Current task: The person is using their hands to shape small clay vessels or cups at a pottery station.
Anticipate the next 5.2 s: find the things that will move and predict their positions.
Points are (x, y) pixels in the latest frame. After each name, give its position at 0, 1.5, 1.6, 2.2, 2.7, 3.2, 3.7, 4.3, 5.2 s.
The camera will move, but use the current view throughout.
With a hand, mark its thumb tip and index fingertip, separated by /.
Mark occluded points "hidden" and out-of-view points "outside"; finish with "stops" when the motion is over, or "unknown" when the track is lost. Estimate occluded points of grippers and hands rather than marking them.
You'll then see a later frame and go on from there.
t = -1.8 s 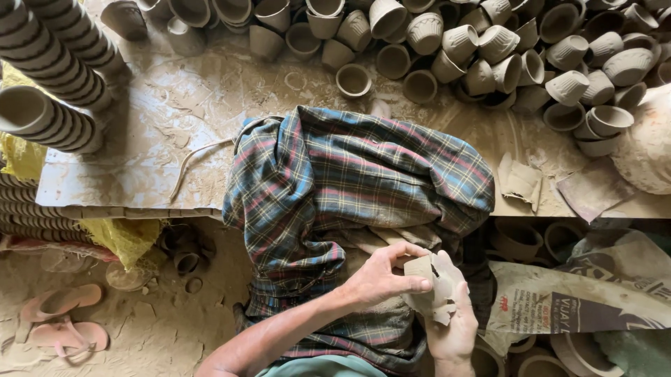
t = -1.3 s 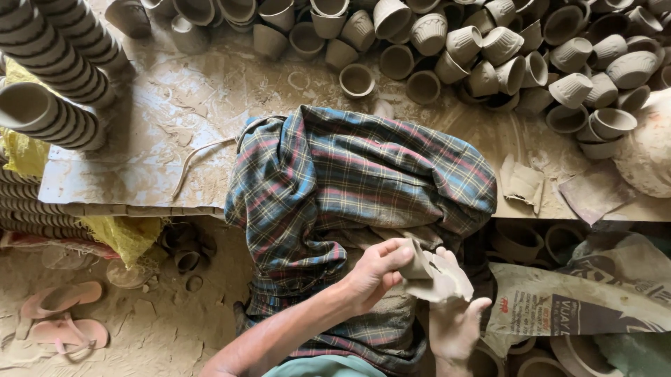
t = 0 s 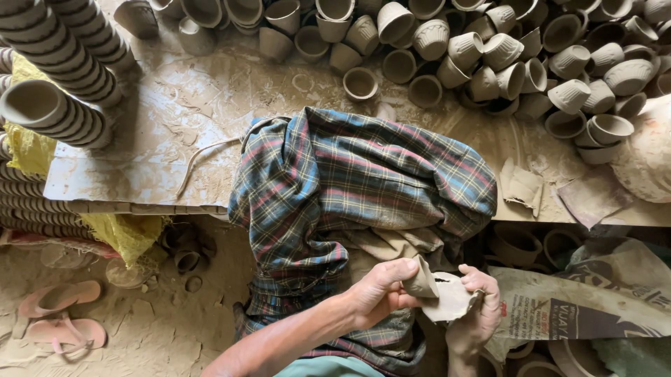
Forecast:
small ribbed clay cup: (420, 279) (413, 289) (413, 291) (406, 289) (403, 282) (407, 286) (407, 287) (408, 289) (409, 292)
torn clay-coated sandpaper piece: (449, 298) (446, 295) (444, 292) (439, 289) (441, 283) (442, 286) (443, 290) (443, 297) (444, 301)
left hand: (413, 262)/(427, 272) (409, 276)/(428, 275) (410, 275)/(429, 278) (398, 269)/(420, 281) (396, 264)/(419, 269) (410, 287)/(421, 274) (411, 289)/(421, 274) stops
right hand: (472, 291)/(468, 285) (477, 284)/(467, 281) (475, 284)/(466, 281) (456, 288)/(452, 287) (465, 289)/(475, 266) (451, 285)/(450, 253) (456, 283)/(446, 250) (460, 313)/(455, 265) (456, 307)/(461, 280)

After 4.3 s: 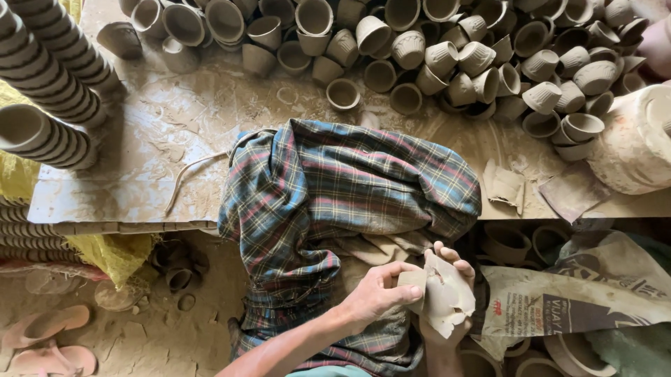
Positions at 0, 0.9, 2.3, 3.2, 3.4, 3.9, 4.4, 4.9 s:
small ribbed clay cup: (413, 289) (414, 292) (439, 302) (413, 287) (412, 276) (424, 284) (416, 287) (421, 292)
torn clay-coated sandpaper piece: (448, 294) (449, 299) (449, 292) (431, 277) (424, 267) (434, 278) (428, 296) (442, 288)
left hand: (418, 290)/(425, 277) (418, 293)/(426, 282) (438, 318)/(439, 281) (420, 293)/(420, 279) (421, 310)/(414, 278) (413, 312)/(424, 280) (425, 284)/(420, 277) (405, 298)/(437, 293)
right hand: (465, 308)/(456, 262) (461, 303)/(463, 277) (441, 270)/(437, 273) (428, 269)/(410, 252) (410, 243)/(394, 247) (423, 243)/(415, 253) (439, 273)/(440, 257) (418, 261)/(414, 264)

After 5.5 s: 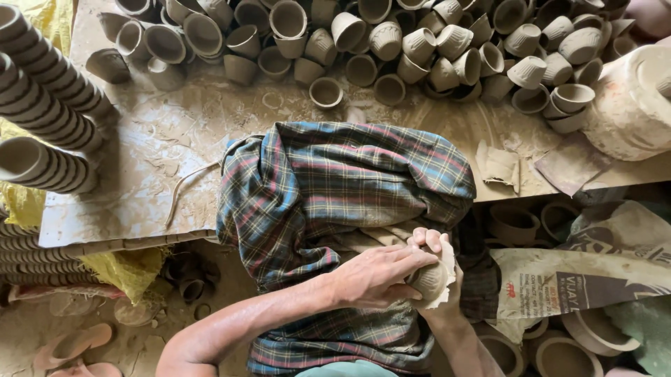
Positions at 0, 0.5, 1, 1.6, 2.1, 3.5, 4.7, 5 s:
small ribbed clay cup: (428, 280) (428, 280) (418, 277) (425, 282) (424, 279) (425, 267) (418, 267) (428, 266)
torn clay-coated sandpaper piece: (446, 271) (447, 272) (426, 285) (445, 272) (445, 280) (448, 264) (426, 283) (448, 263)
left hand: (417, 303)/(435, 259) (419, 304)/(435, 262) (422, 273)/(425, 274) (409, 295)/(442, 274) (415, 299)/(434, 261) (426, 298)/(436, 249) (424, 268)/(425, 254) (416, 294)/(434, 254)
right hand: (446, 236)/(435, 251) (450, 237)/(436, 250) (413, 262)/(433, 265) (420, 236)/(406, 247) (422, 247)/(415, 253) (459, 230)/(441, 249) (431, 263)/(427, 263) (396, 234)/(405, 239)

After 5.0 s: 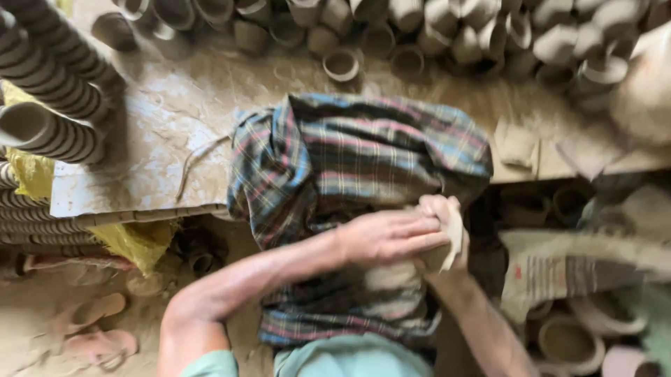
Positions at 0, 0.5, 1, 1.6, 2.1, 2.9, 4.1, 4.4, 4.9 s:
small ribbed clay cup: (433, 239) (425, 233) (420, 233) (431, 240) (421, 245) (408, 243) (432, 231) (412, 241) (419, 247)
torn clay-coated sandpaper piece: (453, 235) (443, 224) (429, 249) (449, 233) (436, 258) (420, 257) (453, 228) (426, 253) (436, 239)
left hand: (421, 267)/(440, 227) (416, 252)/(429, 217) (421, 230)/(416, 236) (415, 249)/(446, 239) (430, 236)/(434, 230) (414, 232)/(414, 236) (434, 254)/(436, 211) (419, 230)/(418, 243) (398, 255)/(429, 250)
right hand: (399, 206)/(408, 211) (421, 208)/(412, 216) (432, 240)/(421, 228) (433, 189)/(424, 207) (419, 252)/(425, 243) (396, 242)/(415, 233) (467, 195)/(445, 212) (408, 252)/(413, 246) (409, 198)/(405, 218)

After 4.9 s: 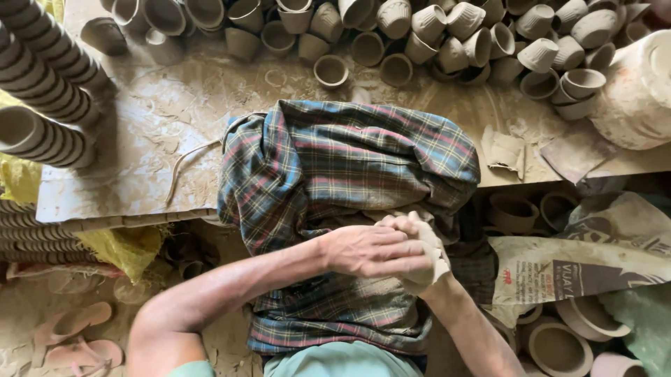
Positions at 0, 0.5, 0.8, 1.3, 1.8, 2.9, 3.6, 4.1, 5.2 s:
small ribbed clay cup: (417, 262) (408, 258) (422, 256) (425, 252) (424, 254) (396, 235) (409, 247) (407, 247) (430, 260)
torn clay-coated sandpaper piece: (434, 254) (420, 277) (439, 248) (445, 252) (438, 248) (435, 245) (443, 245) (440, 254) (448, 271)
left hand: (396, 270)/(428, 265) (415, 250)/(418, 256) (401, 267)/(424, 245) (428, 268)/(427, 231) (414, 271)/(422, 233) (390, 233)/(402, 223) (407, 259)/(410, 226) (404, 261)/(407, 225) (429, 276)/(429, 237)
right hand: (409, 214)/(405, 233) (397, 253)/(417, 238) (428, 204)/(415, 223) (445, 222)/(430, 229) (447, 229)/(431, 230) (469, 222)/(451, 236) (446, 237)/(430, 222) (453, 220)/(438, 226) (474, 236)/(442, 243)

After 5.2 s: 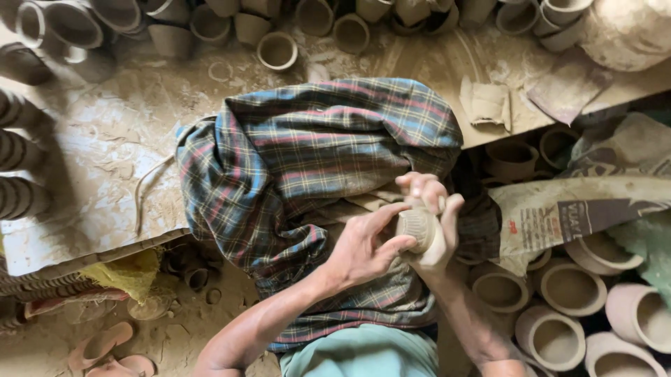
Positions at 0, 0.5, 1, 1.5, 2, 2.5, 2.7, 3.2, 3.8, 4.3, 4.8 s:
small ribbed clay cup: (415, 228) (415, 233) (409, 228) (414, 237) (401, 231) (380, 200) (371, 209) (365, 193) (357, 189) (359, 195) (378, 190)
torn clay-coated sandpaper piece: (436, 237) (435, 231) (424, 234) (432, 224) (415, 254) (428, 216) (426, 220) (406, 201) (424, 196) (413, 199) (412, 199)
left hand: (416, 245)/(411, 204) (402, 247)/(406, 202) (407, 249)/(410, 204) (396, 250)/(424, 234) (399, 226)/(407, 220) (383, 232)/(387, 188) (358, 212)/(370, 192) (358, 200)/(361, 177) (338, 194)/(350, 183) (345, 197)/(363, 188) (379, 211)/(382, 196)
right hand: (460, 194)/(426, 208) (454, 193)/(426, 214) (451, 193)/(421, 204) (421, 180)/(400, 202) (399, 235)/(415, 219) (433, 171)/(425, 191) (448, 170)/(431, 190) (447, 190)/(394, 171) (445, 204)/(436, 178) (428, 206)/(422, 173) (422, 208)/(402, 180)

